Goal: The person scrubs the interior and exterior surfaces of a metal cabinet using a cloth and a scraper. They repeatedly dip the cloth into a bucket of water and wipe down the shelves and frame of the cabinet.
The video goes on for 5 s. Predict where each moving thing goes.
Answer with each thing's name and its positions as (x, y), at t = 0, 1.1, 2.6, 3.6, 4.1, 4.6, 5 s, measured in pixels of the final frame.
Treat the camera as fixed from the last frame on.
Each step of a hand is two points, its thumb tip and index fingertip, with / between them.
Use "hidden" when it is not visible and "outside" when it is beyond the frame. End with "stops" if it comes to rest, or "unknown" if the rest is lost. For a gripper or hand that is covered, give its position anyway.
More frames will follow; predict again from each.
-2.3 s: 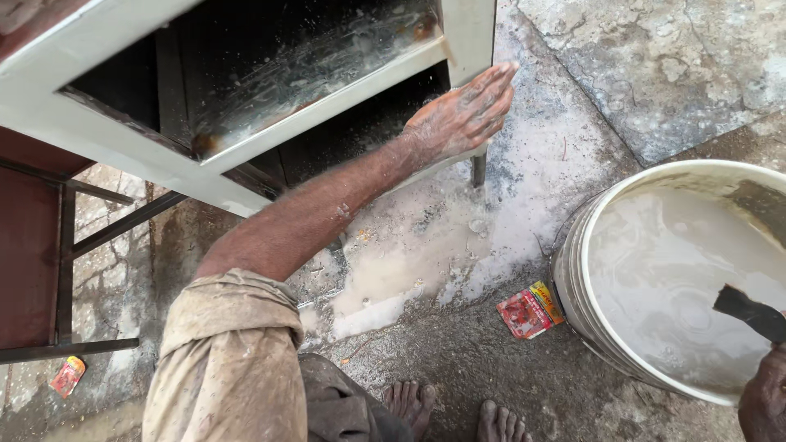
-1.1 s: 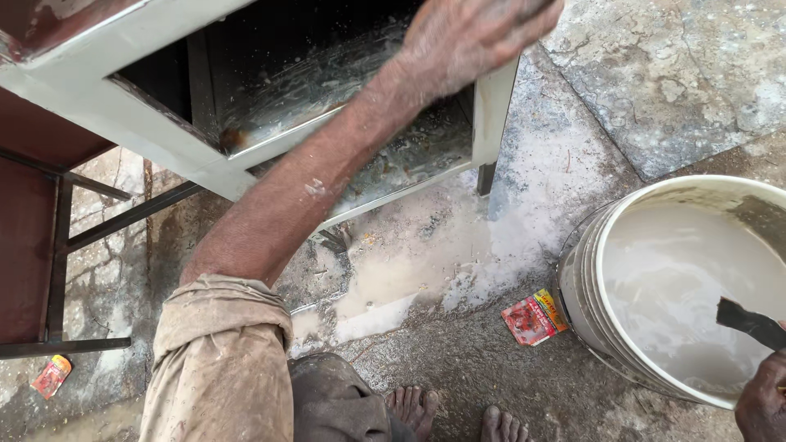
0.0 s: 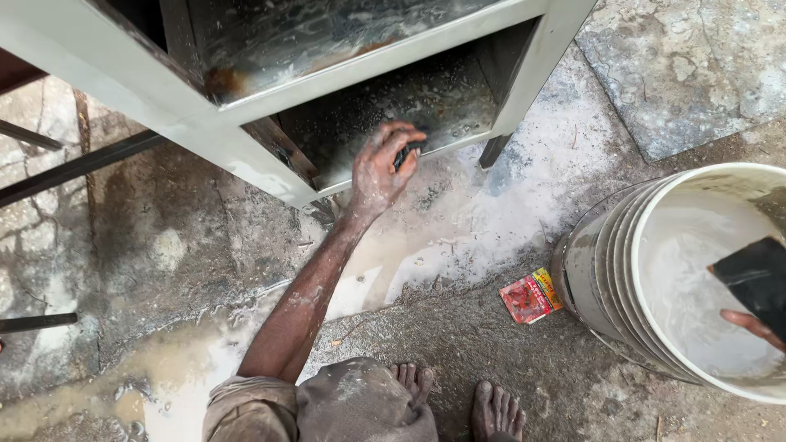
flat black sandpaper sheet: (757, 280) (576, 83) (545, 111) hidden hidden hidden (552, 79)
small crumpled dark scrubbing cloth: (404, 151) (414, 141) (411, 138) (418, 135) (423, 142) (424, 139) (418, 134)
left hand: (417, 154)/(422, 141) (418, 137)/(417, 121) (417, 141)/(414, 124) (425, 133)/(420, 117) (428, 137)/(420, 128) (431, 139)/(424, 127) (423, 139)/(419, 121)
right hand: (733, 289)/(734, 261) (565, 147)/(526, 100) (585, 154)/(517, 124) (570, 130)/(529, 104) (558, 139)/(524, 113) (559, 152)/(517, 132) (566, 124)/(525, 83)

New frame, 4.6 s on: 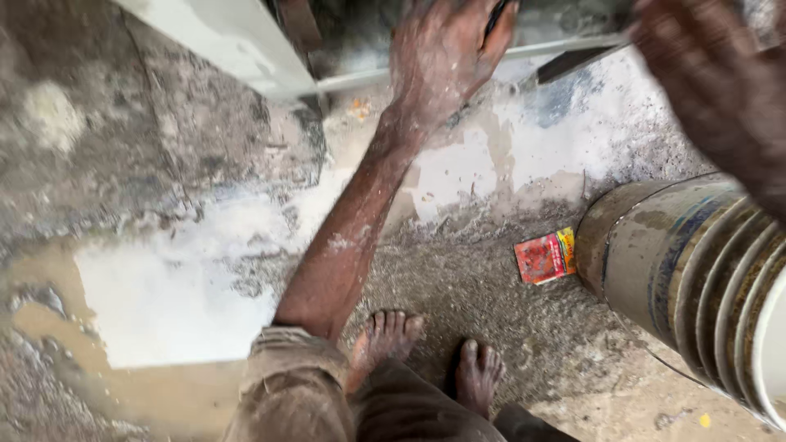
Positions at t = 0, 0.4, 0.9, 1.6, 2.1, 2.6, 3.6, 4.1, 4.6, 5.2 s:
flat black sandpaper sheet: hidden outside outside (780, 3) hidden outside hidden hidden hidden hidden
small crumpled dark scrubbing cloth: (496, 15) (494, 2) outside outside outside outside outside outside outside outside
left hand: (507, 18)/outside (500, 14)/outside (499, 13)/outside (501, 14)/outside (506, 12)/outside (518, 14)/outside (532, 17)/outside (532, 8)/outside (529, 12)/outside (524, 16)/outside
right hand: (685, 89)/(640, 39) (757, 50)/outside (783, 41)/outside (747, 111)/(717, 32) outside outside outside unknown

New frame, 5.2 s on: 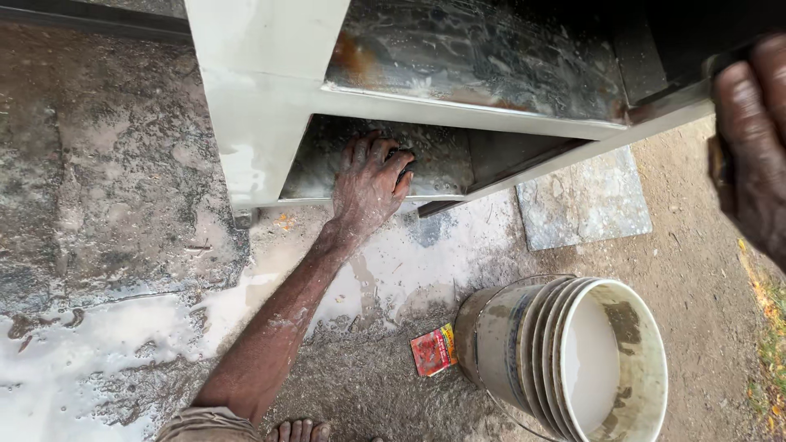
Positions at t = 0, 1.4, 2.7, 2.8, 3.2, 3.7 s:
flat black sandpaper sheet: (727, 110) (738, 89) (785, 65) outside outside outside
small crumpled dark scrubbing cloth: (403, 165) (385, 167) (381, 171) stops
left hand: (407, 178)/(407, 159) (388, 180)/(390, 156) (385, 180)/(387, 157) stops
right hand: (705, 148)/(713, 97) (691, 117)/(777, 87) (714, 60)/outside (713, 62)/outside (671, 76)/(773, 54) (741, 69)/outside

